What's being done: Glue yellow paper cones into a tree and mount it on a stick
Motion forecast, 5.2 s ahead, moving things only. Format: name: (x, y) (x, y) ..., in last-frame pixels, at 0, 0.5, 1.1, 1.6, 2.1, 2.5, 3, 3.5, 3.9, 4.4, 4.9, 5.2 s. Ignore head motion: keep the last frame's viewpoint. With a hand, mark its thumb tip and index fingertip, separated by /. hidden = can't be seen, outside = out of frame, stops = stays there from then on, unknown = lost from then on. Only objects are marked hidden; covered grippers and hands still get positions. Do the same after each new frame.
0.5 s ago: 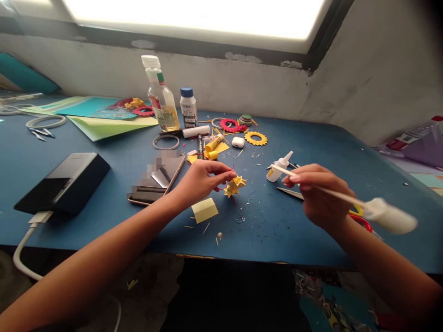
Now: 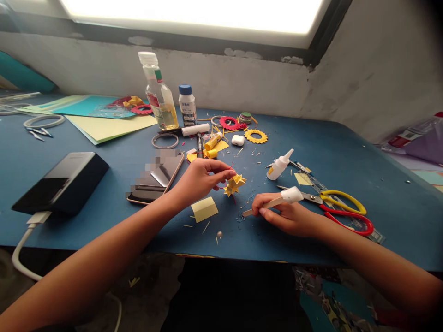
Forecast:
wooden stick with white wad on end: (271, 204) (263, 201) (291, 170) (280, 167) (275, 174) (273, 176) stops
right hand: (260, 212)/(255, 217) (252, 206)/(253, 216) (285, 171)/(284, 174) (268, 166)/(259, 170) (263, 174)/(255, 179) (258, 177)/(250, 182) (256, 178)/(247, 184) (253, 179)/(245, 185) (253, 180)/(245, 187) (254, 181)/(245, 185) (255, 178)/(249, 184) (256, 177)/(249, 183)

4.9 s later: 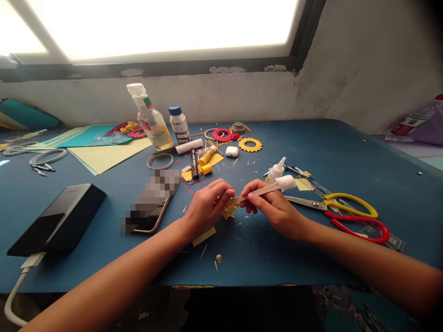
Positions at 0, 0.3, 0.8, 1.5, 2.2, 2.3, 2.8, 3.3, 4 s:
yellow folded paper tree: (230, 208) (231, 208) (231, 205) (230, 207) (229, 206) (228, 204) (227, 200) stops
wooden stick with white wad on end: (264, 191) (265, 189) (266, 186) (268, 188) (310, 173) (292, 175) (265, 194) (263, 189) (261, 190)
left hand: (232, 192)/(231, 199) (232, 192)/(232, 199) (231, 191)/(240, 194) (233, 193)/(239, 194) (231, 191)/(238, 190) (229, 187)/(235, 188) (224, 178)/(227, 176) (232, 187)/(230, 186) (232, 189)/(230, 185)
right hand: (248, 194)/(244, 201) (249, 193)/(244, 199) (249, 191)/(243, 195) (249, 193)/(244, 197) (283, 173)/(278, 178) (271, 180)/(270, 187) (250, 198)/(247, 203) (250, 191)/(247, 198) (247, 191)/(245, 197)

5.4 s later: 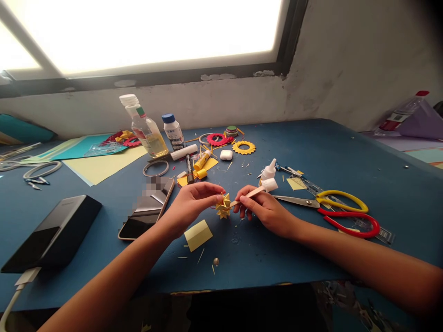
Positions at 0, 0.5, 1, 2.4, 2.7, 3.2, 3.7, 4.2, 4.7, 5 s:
yellow folded paper tree: (224, 207) (223, 205) (225, 204) (238, 204) (241, 206) (239, 210) (243, 215) (246, 219) (244, 214) (244, 211)
wooden stick with white wad on end: (253, 194) (253, 194) (254, 194) (273, 195) (270, 193) (266, 196) (265, 196) (264, 200) (266, 197) (269, 197)
left hand: (227, 197)/(225, 192) (222, 197)/(225, 193) (225, 195)/(230, 190) (231, 188)/(234, 187) (235, 189)/(237, 188) (232, 190)/(238, 189) (230, 194)/(240, 200) (230, 210)/(239, 211) (231, 209)/(231, 206) (233, 211)/(235, 206)
right hand: (239, 196)/(237, 203) (238, 199)/(236, 205) (240, 198)/(238, 204) (253, 188)/(257, 189) (242, 200)/(256, 189) (240, 206)/(252, 193) (241, 204)/(251, 195) (242, 213)/(250, 200) (243, 209)/(254, 197) (245, 211)/(258, 196)

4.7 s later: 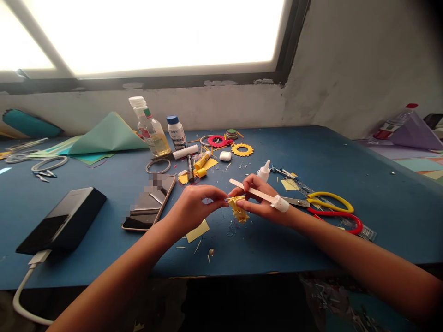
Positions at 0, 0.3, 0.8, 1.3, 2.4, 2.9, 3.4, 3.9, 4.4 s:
yellow folded paper tree: (239, 208) (238, 206) (240, 213) (235, 205) (233, 197) (233, 195) (233, 193) (233, 192) (229, 191)
wooden stick with white wad on end: (259, 194) (261, 193) (260, 191) (265, 183) (275, 181) (261, 188) (263, 188) (265, 189) (274, 180)
left hand: (227, 204)/(227, 201) (228, 205)/(231, 201) (227, 204)/(228, 206) (221, 197)/(222, 200) (222, 196)/(221, 196) (225, 198)/(223, 198) (225, 193)/(223, 193) (225, 192)/(223, 192) (222, 189)/(221, 190)
right hand: (237, 204)/(248, 193) (239, 205)/(251, 192) (240, 208)/(247, 192) (246, 182)/(245, 181) (255, 183)/(249, 186) (236, 206)/(240, 191) (237, 205)/(240, 190) (238, 204)/(240, 189) (261, 184)/(249, 190)

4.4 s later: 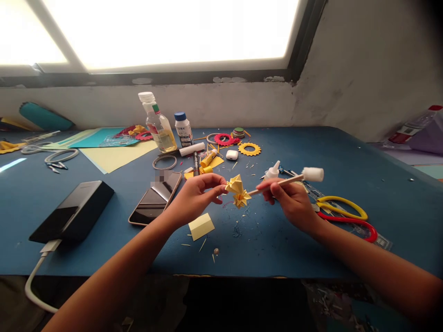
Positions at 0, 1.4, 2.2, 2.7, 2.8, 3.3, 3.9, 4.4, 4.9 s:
yellow folded paper tree: (237, 191) (232, 183) (233, 184) (232, 183) (232, 183) (232, 182) (238, 188) (241, 192) (242, 194)
wooden stick with white wad on end: (285, 182) (252, 204) (252, 217) (253, 213) (249, 213) (260, 198) (299, 178) (299, 185) (286, 176)
left hand: (230, 189)/(228, 189) (228, 180)/(222, 182) (229, 181)/(223, 182) (228, 181)/(222, 183) (228, 181)/(222, 183) (227, 179)/(222, 182) (231, 183)/(228, 186) (237, 189)/(233, 191) (238, 188)/(235, 191)
right hand: (272, 185)/(258, 191) (241, 204)/(241, 223) (241, 228)/(242, 239) (244, 225)/(244, 234) (240, 223)/(240, 230) (251, 199)/(247, 216) (285, 183)/(268, 188) (280, 187)/(262, 195) (275, 176)/(262, 190)

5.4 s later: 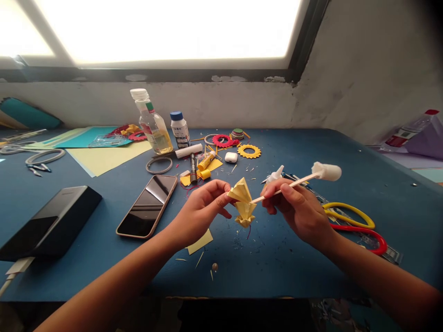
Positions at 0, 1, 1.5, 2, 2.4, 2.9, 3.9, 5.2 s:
yellow folded paper tree: (242, 203) (239, 205) (240, 203) (239, 206) (233, 213) (235, 214) (227, 246) (240, 247)
wooden stick with white wad on end: (294, 184) (295, 191) (299, 191) (299, 193) (319, 221) (320, 210) (262, 199) (317, 183)
left hand: (238, 195)/(234, 196) (237, 195)/(230, 196) (240, 197)/(232, 197) (239, 197)/(235, 198) (239, 205)/(242, 203) (240, 207)/(239, 204) (195, 279)/(230, 265) (223, 263)/(225, 274)
right hand: (281, 183)/(266, 199) (281, 190)/(265, 202) (283, 191)/(267, 202) (284, 193)/(267, 204) (295, 226)/(266, 225) (297, 216)/(272, 222) (251, 207)/(254, 217) (306, 180)/(292, 202)

